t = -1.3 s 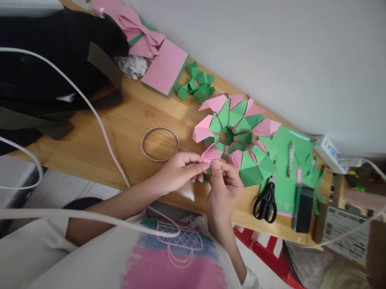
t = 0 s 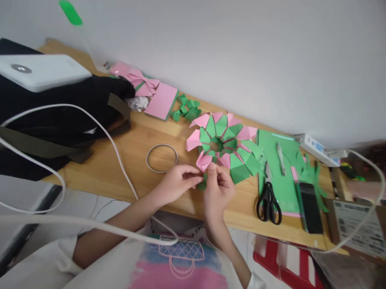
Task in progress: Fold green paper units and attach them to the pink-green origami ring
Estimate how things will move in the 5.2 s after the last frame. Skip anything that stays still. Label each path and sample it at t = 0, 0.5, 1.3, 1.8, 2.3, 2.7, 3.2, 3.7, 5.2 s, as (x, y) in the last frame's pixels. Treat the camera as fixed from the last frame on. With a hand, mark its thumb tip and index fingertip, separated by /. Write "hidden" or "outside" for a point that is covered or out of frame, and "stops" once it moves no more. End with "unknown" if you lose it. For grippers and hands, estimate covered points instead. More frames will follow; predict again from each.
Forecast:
white tape roll: (162, 158) (171, 167) (196, 224) (176, 196) (184, 210) (200, 211) (208, 223) (209, 226) (203, 227)
black-handled scissors: (268, 195) (268, 195) (266, 191) (326, 216) (293, 223) (262, 228) (264, 229) (266, 229) (262, 237)
left hand: (203, 179)/(203, 180) (170, 178)/(170, 177) (193, 227)/(191, 220) (181, 212)/(187, 168) (188, 228)/(212, 184) (184, 235)/(235, 204) (193, 247)/(242, 211) (196, 247)/(241, 217) (188, 246)/(232, 221)
right hand: (212, 165)/(205, 172) (219, 203)/(209, 200) (264, 208)/(268, 205) (327, 240)/(302, 229) unknown

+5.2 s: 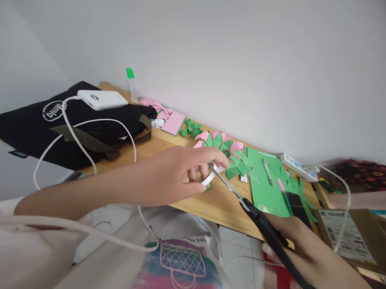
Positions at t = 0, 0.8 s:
white tape roll: (210, 175) (173, 154)
black-handled scissors: (250, 209) (270, 190)
left hand: (202, 183)/(225, 170) (173, 161)/(184, 148)
right hand: (257, 239)/(270, 250) (264, 207)/(275, 224)

